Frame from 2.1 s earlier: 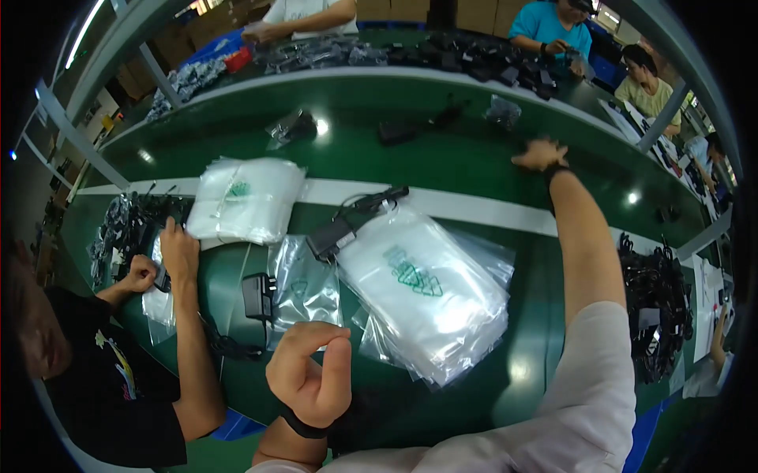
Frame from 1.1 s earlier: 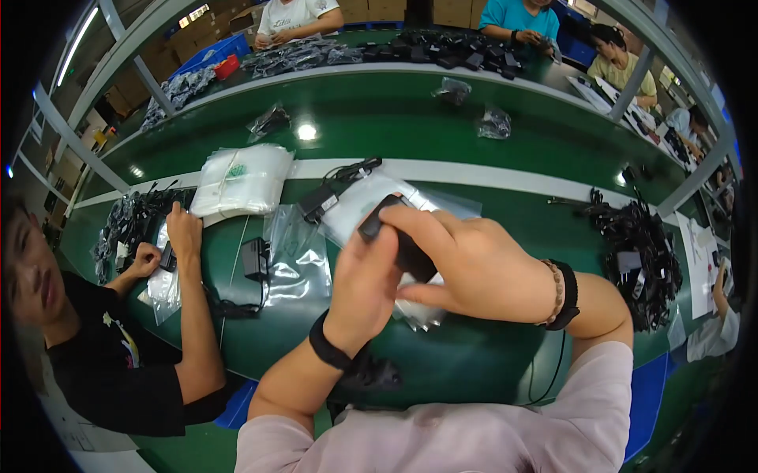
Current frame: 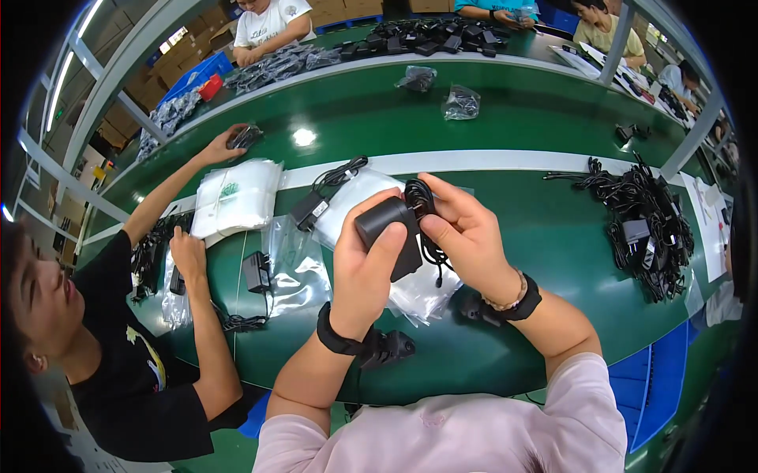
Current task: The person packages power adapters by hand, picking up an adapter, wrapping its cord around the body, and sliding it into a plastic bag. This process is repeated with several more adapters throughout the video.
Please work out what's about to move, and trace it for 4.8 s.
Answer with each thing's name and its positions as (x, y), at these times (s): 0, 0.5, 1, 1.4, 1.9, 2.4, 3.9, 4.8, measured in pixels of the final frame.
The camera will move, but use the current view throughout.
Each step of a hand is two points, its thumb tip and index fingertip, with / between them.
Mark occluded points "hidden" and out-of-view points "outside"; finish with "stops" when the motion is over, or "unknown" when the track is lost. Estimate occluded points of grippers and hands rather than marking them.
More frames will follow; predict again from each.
black power adapter with cord: (393, 234) (350, 242) (380, 281) (406, 250) (431, 256) (556, 169) (415, 244) (548, 275)
clear plastic bag: (379, 219) (379, 219) (379, 219) (379, 219) (379, 219) (398, 239) (388, 244) (388, 204)
left hand: (405, 229)/(396, 195) (392, 237)/(354, 203) (392, 255)/(372, 248) (419, 255)/(387, 219) (426, 213)/(399, 177) (432, 252)/(416, 231) (413, 228)/(403, 234) (422, 232)/(414, 233)
right hand: (428, 221)/(421, 182) (424, 237)/(414, 200) (414, 238)/(402, 256) (432, 224)/(404, 216) (425, 237)/(415, 187) (515, 169)/(531, 106) (455, 229)/(459, 193) (435, 220)/(419, 208)

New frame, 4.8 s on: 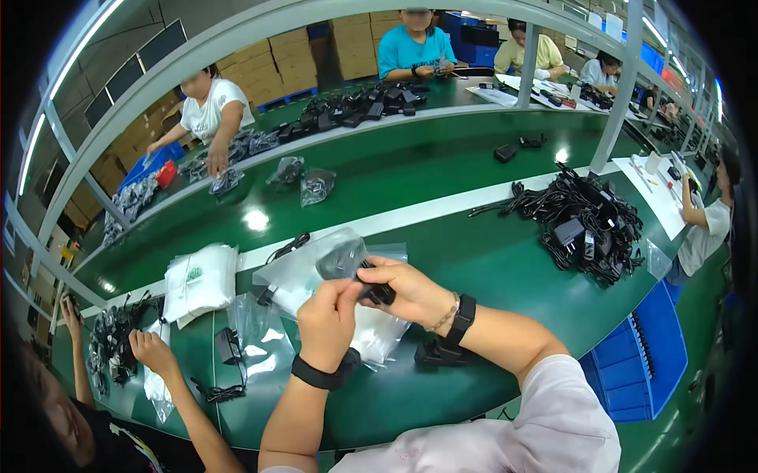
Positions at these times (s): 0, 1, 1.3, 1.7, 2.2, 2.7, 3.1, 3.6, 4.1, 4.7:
black power adapter with cord: (359, 272) (300, 268) (273, 279) (272, 281) (278, 284) (285, 292) (284, 295) (273, 298) (295, 308) (291, 301)
clear plastic bag: (322, 267) (285, 265) (281, 264) (296, 276) (292, 284) (293, 281) (293, 275) (284, 272) (290, 293) (288, 295)
left hand: (353, 285)/(347, 287) (366, 289)/(358, 287) (265, 251)/(232, 238) (321, 276)/(324, 262) (315, 282)/(317, 264) (287, 292)/(291, 278) (281, 293)/(283, 279) (303, 297)/(298, 273) (311, 298)/(306, 299) (296, 289)/(294, 280)
right hand: (362, 273)/(350, 267) (318, 287)/(307, 251) (322, 285)/(313, 238) (326, 286)/(326, 245) (328, 292)/(317, 250) (328, 297)/(310, 260) (350, 238)/(350, 224) (319, 279)/(307, 265) (325, 277)/(317, 283) (330, 282)/(319, 264)

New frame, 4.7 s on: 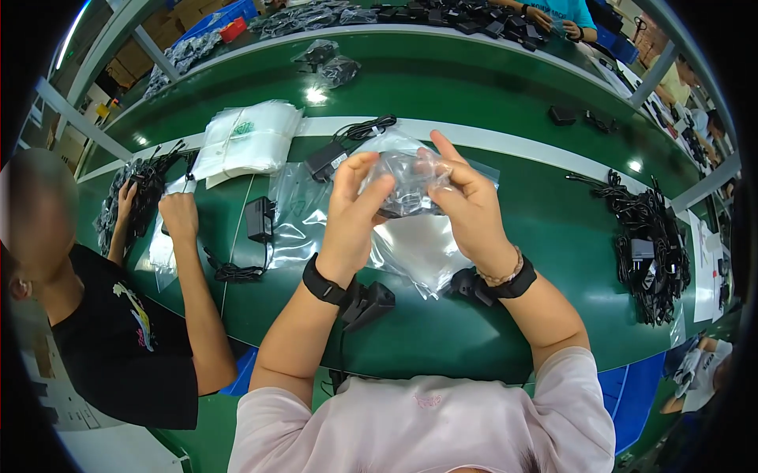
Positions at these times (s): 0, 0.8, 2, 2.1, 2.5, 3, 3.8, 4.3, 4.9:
black power adapter with cord: (405, 193) (495, 72) (447, 63) stops
clear plastic bag: (405, 183) (495, 72) (447, 63) stops
black power adapter with cord: (563, 116) (563, 116) (711, 177) (712, 208) (544, 187) (335, 105) (428, 136) (395, 125) (422, 142)
left hand: (383, 175)/(381, 162) (316, 208)/(307, 197) (571, 392)/(638, 339) (551, 395)/(621, 342) (548, 292)/(514, 145) (276, 67)/(327, 29) (461, 115)/(447, 84) (441, 122)/(401, 72) (469, 141)/(448, 104)
right hand: (429, 181)/(419, 154) (484, 78)/(481, 60) (727, 187)/(705, 120) (721, 241)/(698, 136) (520, 238)/(567, 157) (432, 217)/(429, 146) (490, 119)/(468, 86) (483, 140)/(477, 90) (470, 123)/(448, 112)

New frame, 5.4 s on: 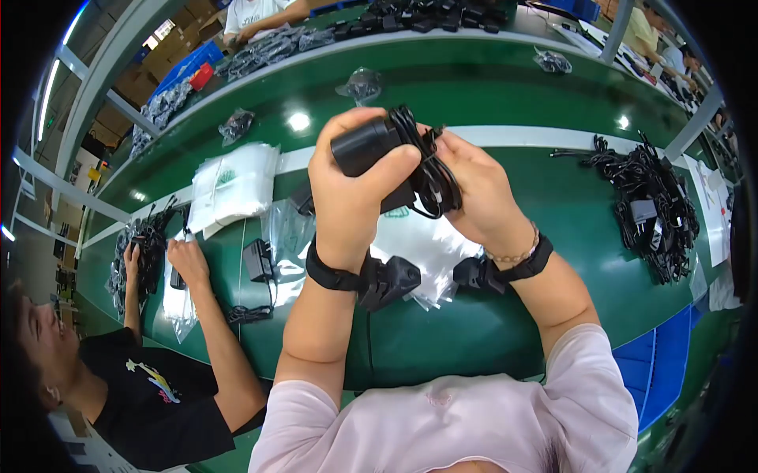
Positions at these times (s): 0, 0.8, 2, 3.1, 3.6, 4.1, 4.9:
black power adapter with cord: (379, 156) (501, 95) (490, 104) (438, 172) (438, 164) (445, 177) (462, 155)
clear plastic bag: (409, 234) (409, 234) (414, 222) (394, 216) (385, 209) (395, 220) (395, 220)
left hand: (414, 155)/(382, 118) (452, 212)/(429, 157) (405, 212)/(393, 209) (438, 225)/(413, 220) (405, 190)/(405, 188) (297, 182)/(200, 154) (412, 207)/(393, 186)
right hand: (439, 138)/(400, 127) (487, 134)/(499, 73) (482, 136)/(507, 71) (448, 163)/(433, 159) (450, 158)/(436, 149) (458, 168)/(443, 168) (485, 143)/(459, 144)

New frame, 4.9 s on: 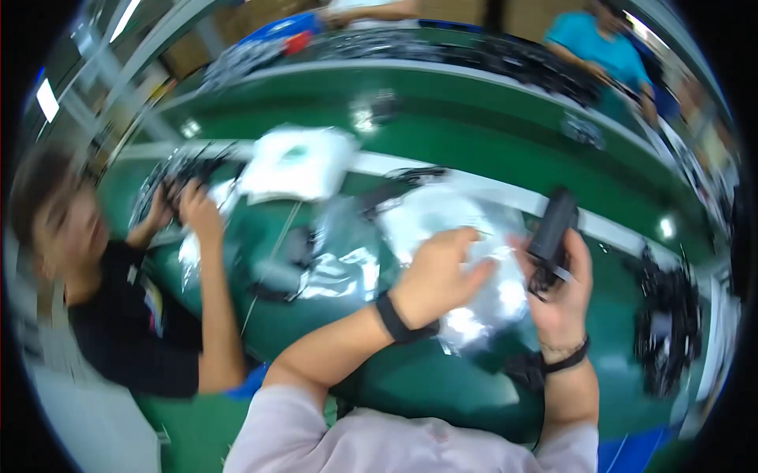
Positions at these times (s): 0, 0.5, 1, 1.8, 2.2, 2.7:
black power adapter with cord: (552, 234) (527, 251) (504, 255) (500, 265) (480, 295) (491, 281)
clear plastic bag: (456, 254) (462, 271) (457, 264) (460, 260) (441, 251) (434, 244)
left hand: (489, 262)/(480, 236) (482, 261)/(474, 257) (461, 251)/(460, 243) (472, 227)/(468, 234) (488, 263)/(484, 261) (492, 270)/(499, 257)
right hand: (576, 232)/(552, 222) (540, 253)/(529, 227) (502, 277)/(511, 234) (500, 283)/(514, 243) (481, 305)/(489, 276) (487, 283)/(480, 240)

